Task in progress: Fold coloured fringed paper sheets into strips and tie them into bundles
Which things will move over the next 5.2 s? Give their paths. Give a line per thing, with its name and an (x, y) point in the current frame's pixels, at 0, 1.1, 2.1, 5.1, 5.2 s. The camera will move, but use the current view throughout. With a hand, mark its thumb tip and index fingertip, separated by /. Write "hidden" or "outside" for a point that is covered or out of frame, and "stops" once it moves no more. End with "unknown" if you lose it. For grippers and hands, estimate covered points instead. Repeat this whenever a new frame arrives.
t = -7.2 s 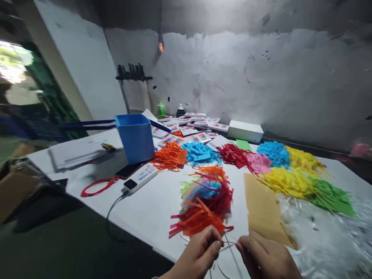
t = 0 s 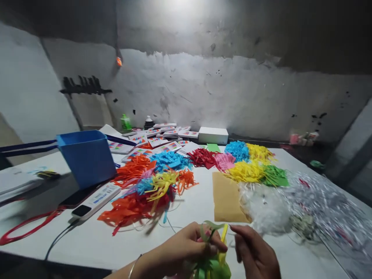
white ribbon string: (173, 228) (190, 239) (186, 238) (194, 239) (193, 241)
green paper tassel: (209, 262) outside outside outside outside
yellow paper tassel: (223, 252) outside (223, 276) outside outside
pink paper tassel: hidden (212, 274) outside outside outside
left hand: (220, 252)/(226, 251) outside outside outside outside
right hand: (236, 240)/(228, 234) outside outside unknown

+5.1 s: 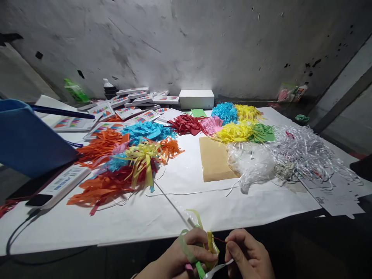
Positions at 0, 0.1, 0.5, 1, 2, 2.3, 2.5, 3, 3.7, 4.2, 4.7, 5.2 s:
white ribbon string: (174, 207) (176, 207) (177, 203) (173, 197) (178, 186) (199, 159) (202, 164) (177, 168) (178, 167) stops
green paper tassel: (194, 260) (194, 260) (199, 247) (200, 241) (203, 218) (227, 183) (230, 185) (221, 184) stops
yellow paper tassel: (209, 246) (211, 248) (205, 247) (208, 241) (225, 200) (254, 158) (235, 169) (189, 197) (195, 179) (195, 179) (197, 180) (191, 195)
pink paper tassel: (189, 267) (191, 270) (202, 273) (188, 241) (174, 203) (170, 193) (157, 188) (159, 196) (164, 191) (165, 193) (166, 194) (162, 200)
thin metal needle: hidden (220, 243) hidden hidden hidden hidden hidden (186, 180) (189, 182) (189, 183) (191, 183) hidden
left hand: (200, 273)/(220, 263) (201, 275)/(224, 266) (210, 269)/(224, 268) (201, 240)/(211, 233) (204, 206)/(210, 198) (190, 160)/(191, 161) (178, 156)/(184, 164) (178, 169)/(185, 175) (183, 175)/(184, 171) (184, 177)/(182, 174) (186, 178)/(183, 175) (191, 187)/(193, 180)

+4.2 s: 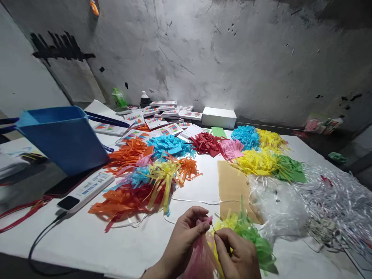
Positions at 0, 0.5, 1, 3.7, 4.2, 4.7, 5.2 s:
white ribbon string: (203, 203) (204, 202) (206, 202) hidden hidden hidden (227, 198)
yellow paper tassel: (224, 229) (225, 228) (220, 253) hidden hidden (251, 208) (251, 208)
pink paper tassel: (201, 257) (200, 257) (194, 264) (266, 188) stops
red paper tassel: (144, 198) (144, 198) (144, 198) (144, 198) (155, 201) (162, 205) (180, 215)
left hand: (211, 222)/(206, 213) (213, 223)/(208, 214) (218, 237)/(219, 226) (159, 175)/(157, 172) (154, 190)/(154, 192) (162, 202)/(165, 200) (162, 198)/(166, 191)
right hand: (217, 237)/(214, 249) (218, 235)/(216, 250) (216, 228)/(215, 235) unknown

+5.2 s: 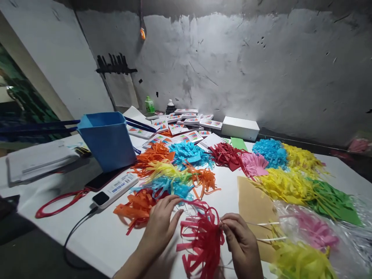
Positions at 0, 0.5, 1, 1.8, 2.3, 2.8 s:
white ribbon string: (259, 231) (244, 234) (244, 234) (251, 235) stops
red paper tassel: (203, 240) (204, 263) (202, 271) (198, 259) (198, 261) (197, 264)
blue paper tassel: (176, 188) (176, 188) (176, 188) (176, 188) (177, 187) (201, 230)
thin metal needle: hidden (219, 233) (219, 236) (218, 236) (218, 231) (218, 225)
left hand: (183, 211)/(186, 203) (215, 238)/(220, 241) (214, 241)/(214, 247) (214, 255)/(220, 244) (197, 186)/(195, 184) (209, 217)/(207, 219)
right hand: (224, 226)/(218, 230) (225, 247)/(220, 237) (224, 252)/(219, 244) (219, 244)/(216, 249) unknown

